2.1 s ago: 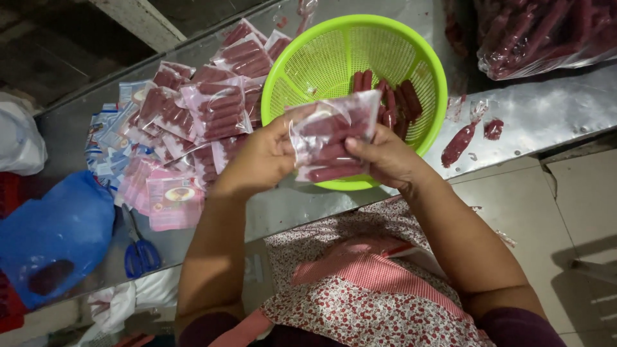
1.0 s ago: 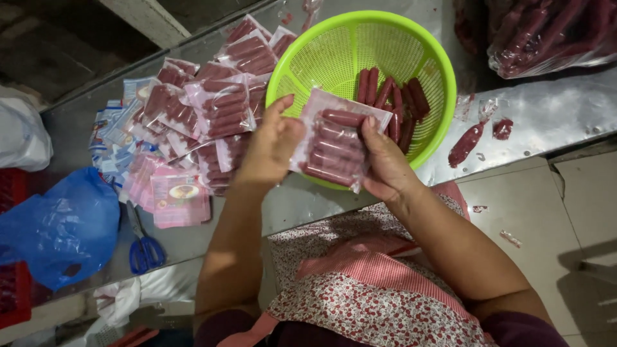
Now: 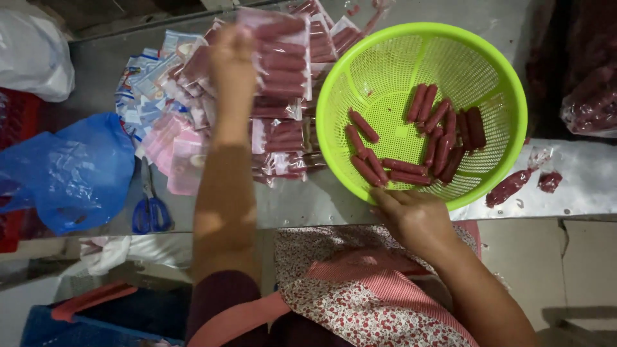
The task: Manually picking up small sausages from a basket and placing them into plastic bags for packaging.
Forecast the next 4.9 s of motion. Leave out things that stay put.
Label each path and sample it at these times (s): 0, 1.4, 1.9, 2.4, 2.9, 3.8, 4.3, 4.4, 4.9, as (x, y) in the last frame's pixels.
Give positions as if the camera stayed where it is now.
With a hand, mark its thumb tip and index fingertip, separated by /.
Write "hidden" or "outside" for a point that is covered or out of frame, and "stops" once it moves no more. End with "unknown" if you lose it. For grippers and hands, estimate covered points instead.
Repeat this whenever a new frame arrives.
clear pink pouch of sausages: (275, 56) (272, 88) stops
pink printed plastic pouch: (187, 166) (197, 160) (208, 127) (331, 221) (322, 229) (368, 245) (422, 221) (441, 206) (557, 224)
left hand: (248, 34)/(254, 40) (167, 166)/(170, 177) (217, 163)/(213, 163) (302, 214)/(310, 201) (307, 216)/(311, 210) (361, 247)/(369, 234) (422, 225)/(421, 218) (438, 217)/(435, 211) (438, 121)/(423, 96)
right hand: (372, 210)/(372, 189) (387, 219)/(381, 195) (321, 240)/(308, 216) (399, 146)/(345, 159) (349, 217)/(342, 214) (382, 232)/(383, 232) (437, 212)/(434, 225) (473, 210)/(466, 220) outside/(601, 269)

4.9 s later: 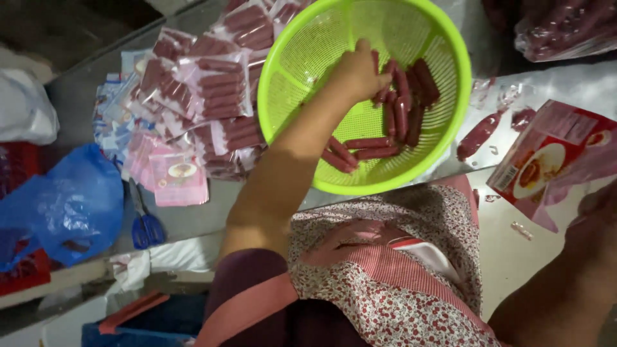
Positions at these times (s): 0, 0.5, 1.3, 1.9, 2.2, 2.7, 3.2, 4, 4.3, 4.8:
pink printed plastic pouch: (550, 162) (514, 161) (550, 116) (342, 94) (361, 124) (357, 123) (336, 127) (320, 112) (322, 113) (332, 105)
handful of small red sausages: (378, 72) (365, 64) (382, 137) (325, 142) (321, 132) (348, 119) (337, 134) (319, 127) (325, 119) (336, 116)
left hand: (391, 78)/(373, 56) (364, 86)/(362, 58) (368, 150)/(386, 135) (318, 139)/(351, 111) (313, 133)/(337, 98) (338, 128)/(348, 95) (323, 129)/(341, 104) (296, 156)/(300, 89) (295, 145)/(294, 95) (304, 142)/(313, 100)
right hand: outside/(600, 202) (574, 165)/(576, 163) outside/(598, 157) (354, 83)/(345, 79) (350, 94)/(342, 86) (357, 98)/(351, 91) (342, 107)/(334, 98) (334, 118)/(340, 117) (340, 121)/(335, 106) (349, 104)/(343, 106)

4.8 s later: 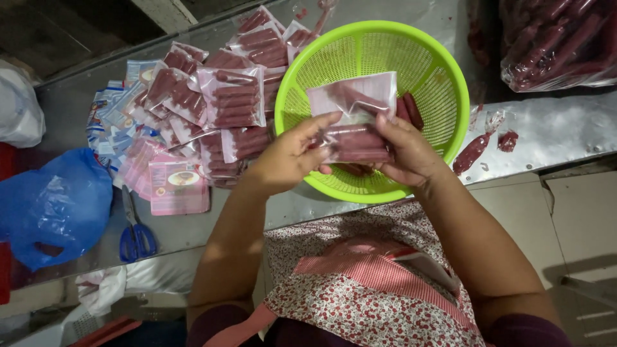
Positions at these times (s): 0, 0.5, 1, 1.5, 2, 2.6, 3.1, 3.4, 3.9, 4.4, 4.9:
pink printed plastic pouch: (354, 120) (350, 125) (353, 129) (366, 126) (372, 127) (226, 70) (259, 79) (265, 84) stops
pink printed plastic pouch: (179, 186) (179, 186) (179, 186) (179, 186) (179, 186) (179, 186) (179, 186) (179, 186) (178, 187) (158, 183) (282, 155)
handful of small red sausages: (357, 130) (353, 137) (355, 134) (369, 127) (373, 129) (230, 71) (263, 80) (270, 85) stops
lime green plastic basket: (372, 111) (372, 111) (372, 111) (372, 111) (372, 111) (372, 111) (385, 120) (384, 116) (376, 112) (370, 113) (371, 120)
left hand: (324, 152)/(335, 115) (321, 144)/(333, 118) (329, 140)/(327, 115) (325, 127)/(324, 104) (353, 117)/(339, 105) (202, 48)/(216, 55) (234, 60)/(247, 78) (239, 78)/(239, 73) (160, 191)/(148, 196) (133, 196)/(136, 204) (275, 165)/(276, 144)
right hand: (370, 119)/(362, 121) (363, 161)/(341, 121) (360, 149)/(352, 124) (360, 129)/(362, 106) (385, 110)/(372, 103) (363, 212)/(355, 176) (382, 220)/(375, 200) (383, 215)/(375, 196) (379, 218)/(372, 191) (344, 216)/(342, 207) (305, 201)/(296, 178)

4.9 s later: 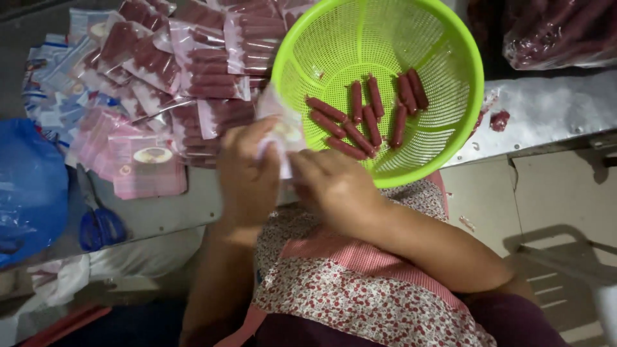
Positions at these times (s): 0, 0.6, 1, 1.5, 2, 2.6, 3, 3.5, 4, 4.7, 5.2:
pink printed plastic pouch: (280, 130) (399, 133) (409, 139) (410, 156) (412, 103) (467, 109) (472, 118) (459, 122) (454, 119) (455, 96) (417, 99)
handful of small red sausages: (341, 127) (341, 127) (341, 127) (341, 127) (341, 127) (344, 140) (336, 129) (362, 149) (365, 146) (348, 104) (366, 135)
left hand: (271, 142)/(272, 118) (374, 145)/(370, 117) (390, 155)/(389, 130) (384, 156)/(379, 154) (375, 145)/(369, 140) (335, 133)/(348, 109) (322, 129)/(333, 124) (361, 166)/(367, 147) (360, 146)/(368, 139) (363, 106)/(366, 71) (381, 138)/(382, 122)
right hand: (301, 182)/(292, 156) (394, 138)/(397, 148) (387, 134)/(401, 155) (389, 143)/(395, 166) (381, 141)/(381, 131) (499, 91)/(492, 81) (507, 105)/(499, 96) (489, 109)/(482, 100) (486, 102)/(479, 94) (474, 85)/(473, 70) (406, 98)/(399, 88)

